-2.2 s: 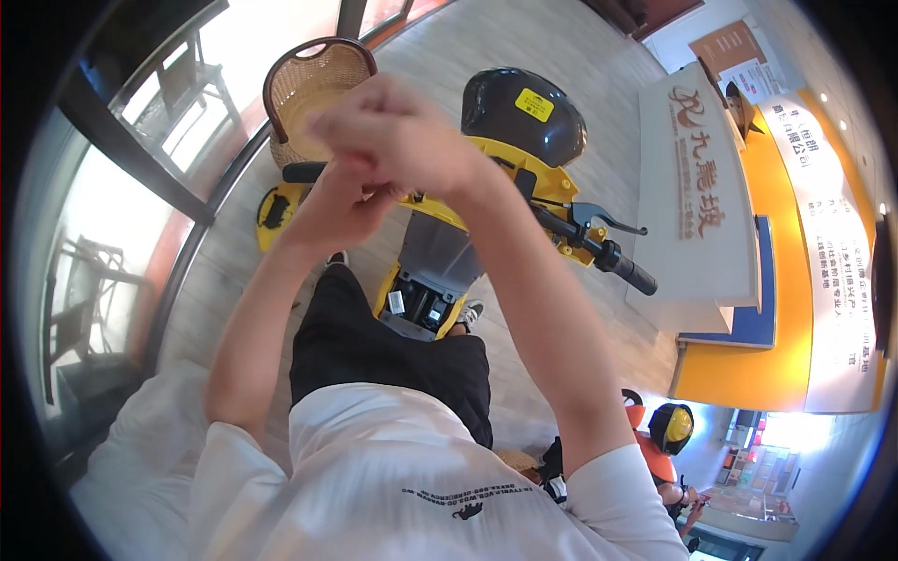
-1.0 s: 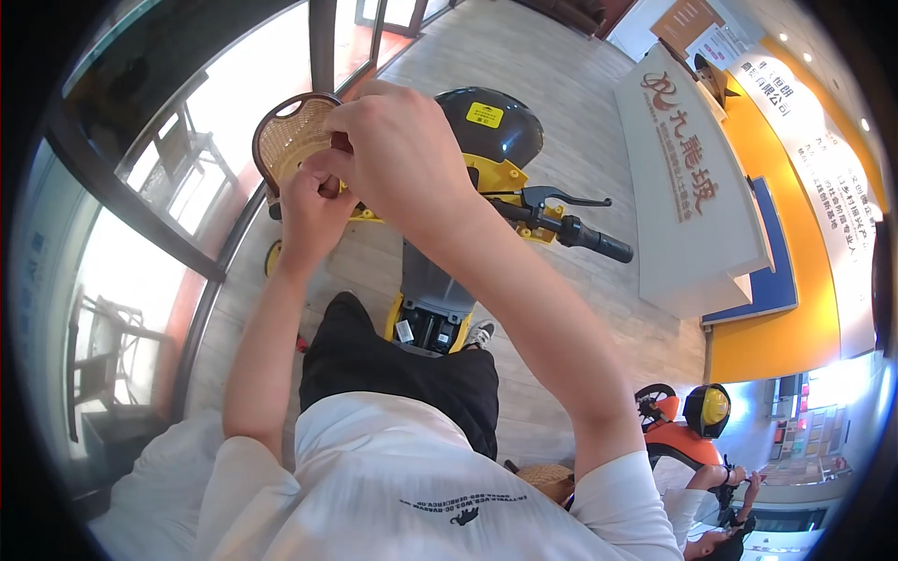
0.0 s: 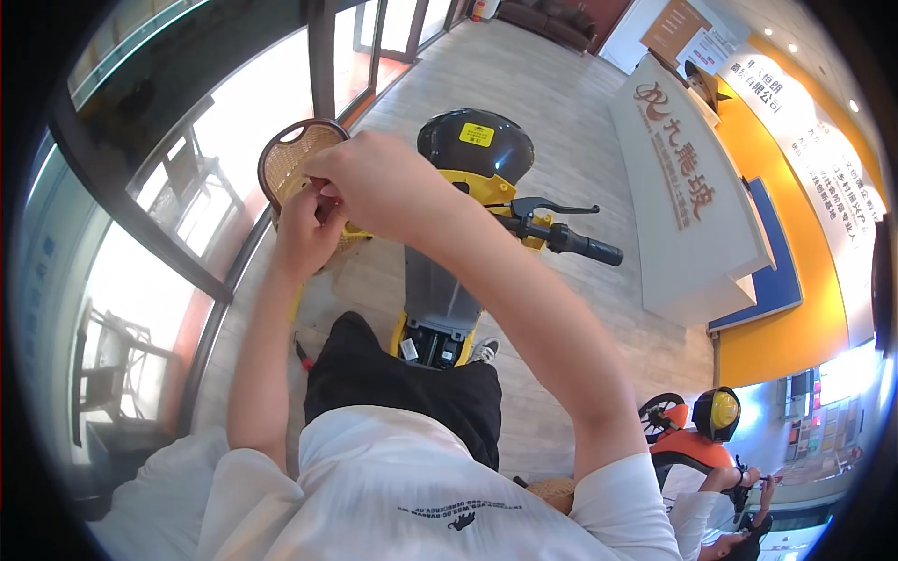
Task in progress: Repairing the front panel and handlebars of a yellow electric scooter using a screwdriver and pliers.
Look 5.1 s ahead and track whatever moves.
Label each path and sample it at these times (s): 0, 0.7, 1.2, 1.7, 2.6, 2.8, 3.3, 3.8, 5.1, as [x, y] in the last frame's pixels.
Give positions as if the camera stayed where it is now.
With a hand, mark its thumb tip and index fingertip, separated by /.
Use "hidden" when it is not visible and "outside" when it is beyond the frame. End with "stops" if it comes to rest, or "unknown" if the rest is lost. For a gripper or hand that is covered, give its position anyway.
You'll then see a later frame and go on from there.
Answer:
red-handled screwdriver: [326, 205] hidden hidden hidden hidden hidden hidden hidden [580, 320]
left hand: [350, 202]/[341, 194] [350, 194]/[341, 186] [348, 199]/[340, 198] [350, 194]/[339, 189] [346, 193]/[338, 178] [345, 213]/[335, 194] [378, 223]/[371, 208] [397, 233]/[391, 222] [364, 217]/[351, 221]
right hand: [336, 194]/[337, 184] [331, 191]/[324, 171] [329, 193]/[319, 179] [332, 186]/[316, 172] [330, 203]/[303, 178] [323, 210]/[295, 181] [343, 186]/[332, 139] [333, 176]/[337, 152] [549, 317]/[567, 290]

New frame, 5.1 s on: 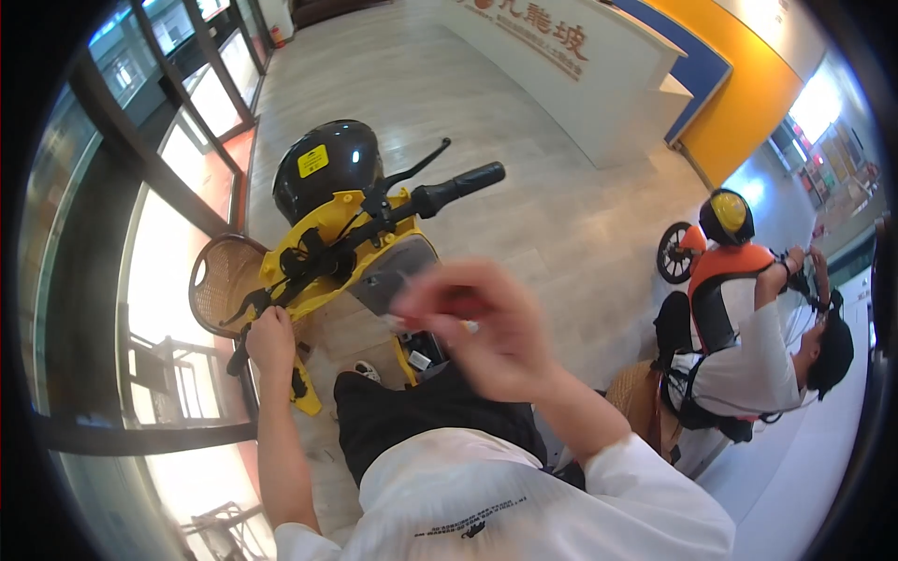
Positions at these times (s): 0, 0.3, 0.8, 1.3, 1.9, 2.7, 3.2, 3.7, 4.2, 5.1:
red-handled screwdriver: [456, 302] [561, 345] [571, 330] [520, 181] hidden hidden hidden hidden hidden [338, 427]
left hand: [278, 309]/[274, 319] [270, 329]/[280, 344] [332, 420]/[334, 418] [389, 488]/[393, 484] [367, 481]/[366, 476] [363, 473]/[371, 471] [375, 484]/[383, 480] [398, 516]/[398, 510] outside [292, 489]/[295, 488]
right hand: [423, 322]/[417, 287] [592, 334]/[591, 326] [599, 313]/[598, 308] [509, 176]/[510, 168] [474, 150]/[480, 152] [450, 168]/[456, 168] [468, 155]/[483, 164] [481, 147]/[497, 153] [497, 142]/[512, 140] [339, 428]/[343, 421]

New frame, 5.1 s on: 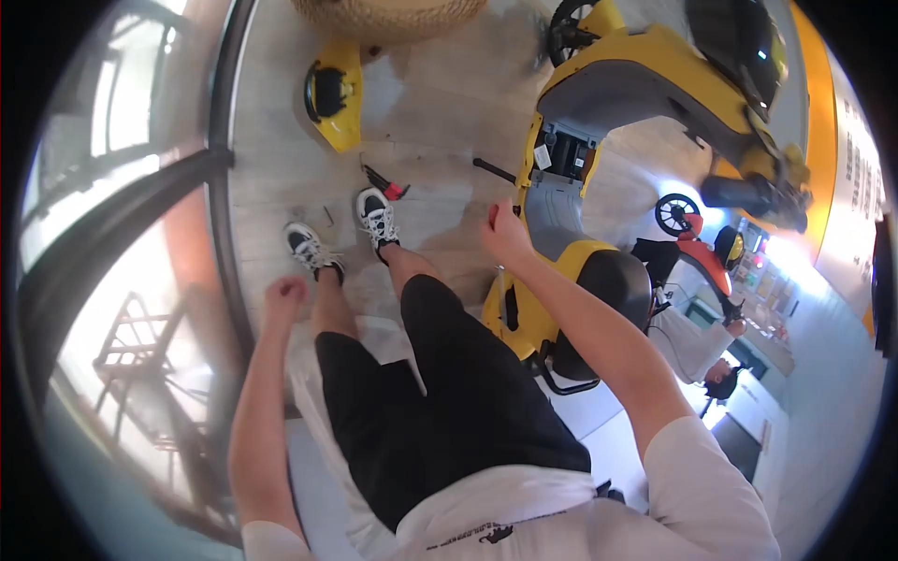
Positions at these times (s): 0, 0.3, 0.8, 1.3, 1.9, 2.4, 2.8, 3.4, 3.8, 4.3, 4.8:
red-handled screwdriver: [494, 220] [456, 207] [406, 162] [403, 154] [403, 154] [403, 154] [403, 154] hidden hidden hidden hidden
long black hex key: hidden [364, 161] [364, 161] [359, 156] hidden hidden hidden hidden [842, 259] [832, 202] [822, 206]
short black hex key: [328, 215] [328, 215] [328, 215] [330, 213] hidden hidden hidden [841, 323] [836, 255] [802, 141] [808, 144]
left hand: [299, 285]/[305, 283] [330, 220]/[333, 221] [342, 175]/[345, 164] [337, 223]/[329, 226] [339, 245]/[332, 245] [474, 380]/[475, 358] [644, 380]/[619, 379] [804, 294]/[788, 316] [787, 171]/[768, 180] [735, 135]/[727, 143] [747, 140]/[737, 145]
right hand: [486, 219]/[495, 210] [444, 181]/[452, 173] [403, 144]/[415, 135] [361, 163]/[369, 164] [409, 207]/[412, 199] [532, 383]/[528, 371] [684, 407]/[686, 392] [763, 316]/[767, 308] [798, 257]/[801, 253] [785, 223]/[787, 224] [776, 218]/[775, 225]

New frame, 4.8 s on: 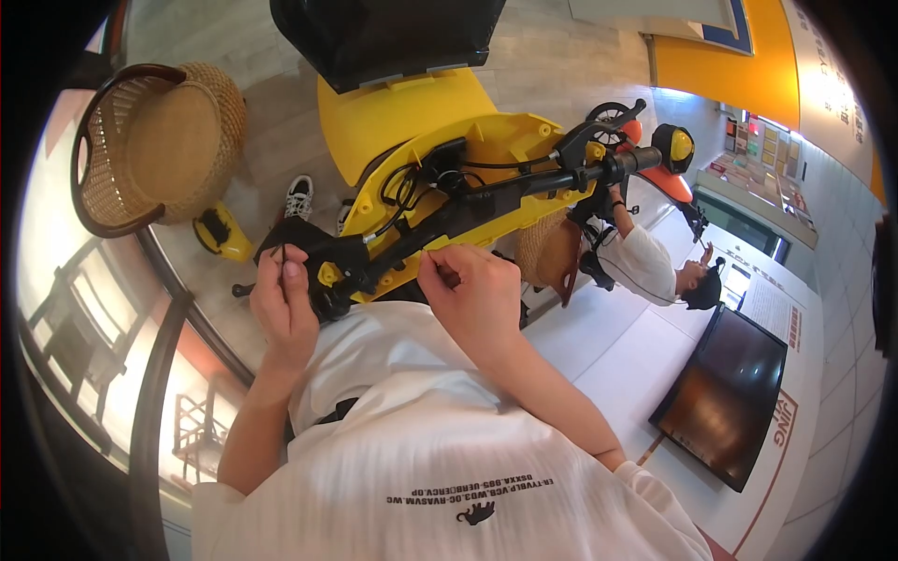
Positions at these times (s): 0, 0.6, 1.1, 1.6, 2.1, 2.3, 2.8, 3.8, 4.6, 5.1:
long black hex key: [425, 252] [424, 249] [440, 262] [458, 276] [477, 291] [478, 274] [427, 267] [426, 303] [418, 301] hidden
short black hex key: [283, 257] [287, 262] [288, 262] [311, 271] [396, 276] [433, 278] [436, 249] [419, 254] hidden hidden
left hand: [289, 260]/[300, 257] [292, 262]/[302, 257] [296, 261]/[306, 256] [320, 267]/[332, 260] [368, 279]/[389, 260] [385, 270]/[406, 246] [390, 252]/[407, 233] [387, 263]/[391, 246] [402, 276]/[412, 248] [408, 264]/[420, 240]
right hand: [426, 260]/[434, 265] [418, 261]/[426, 265] [420, 274]/[422, 271] [414, 253]/[422, 257] [464, 306]/[459, 297] [446, 295]/[455, 288] [427, 260]/[436, 252] [423, 261]/[429, 263] [419, 261]/[423, 260] [435, 280]/[424, 252]

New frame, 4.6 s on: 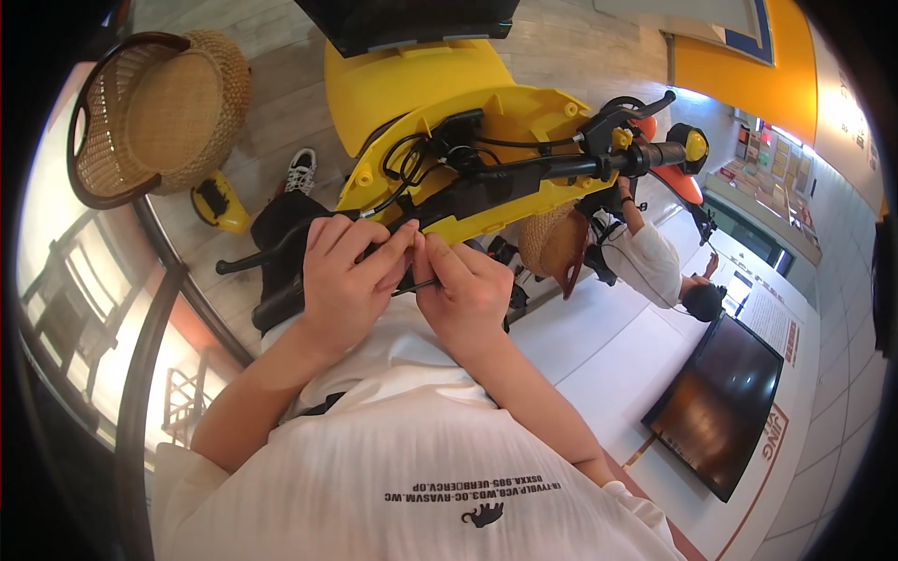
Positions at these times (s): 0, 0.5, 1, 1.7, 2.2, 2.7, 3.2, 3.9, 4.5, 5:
short black hex key: hidden hidden hidden hidden hidden [461, 234] [450, 232] [435, 230] [453, 243] [411, 241]
left hand: [402, 258]/[414, 228] [409, 245]/[424, 219] [403, 240]/[424, 211] [412, 237]/[421, 215] [414, 232]/[416, 219] [416, 230]/[420, 214] [420, 235]/[421, 220] [405, 225]/[405, 216] [409, 230]/[420, 217] [404, 234]/[418, 220]
right hand: [421, 242]/[426, 242] [438, 264]/[427, 233] [431, 250]/[447, 248] [441, 268]/[446, 262] [443, 256]/[448, 248] [437, 240]/[464, 245] [449, 263]/[432, 227] [402, 234]/[403, 238] [428, 240]/[445, 243] [430, 233]/[439, 228]

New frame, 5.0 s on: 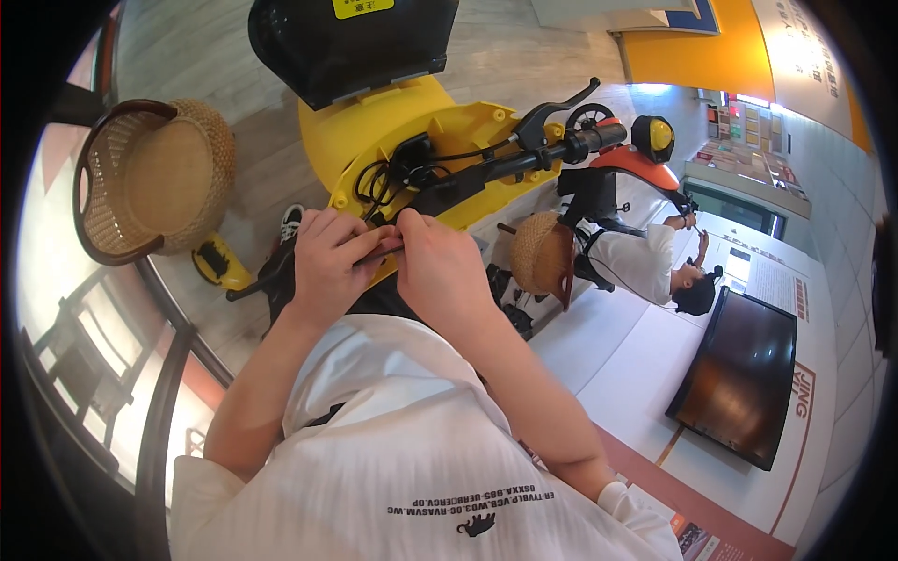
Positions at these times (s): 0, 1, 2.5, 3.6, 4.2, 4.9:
long black hex key: hidden hidden hidden hidden [398, 272] [480, 324]
short black hex key: [386, 252] hidden [412, 244] [423, 231] hidden hidden
left hand: [380, 250]/[389, 233] [371, 239]/[383, 224] [372, 228]/[374, 220] [372, 226]/[373, 221] [375, 219]/[373, 220] [361, 225]/[360, 222]
right hand: [401, 243]/[408, 238] [409, 271]/[393, 247] [400, 247]/[418, 231] [385, 228]/[390, 259] [413, 245]/[410, 242] [471, 298]/[475, 293]

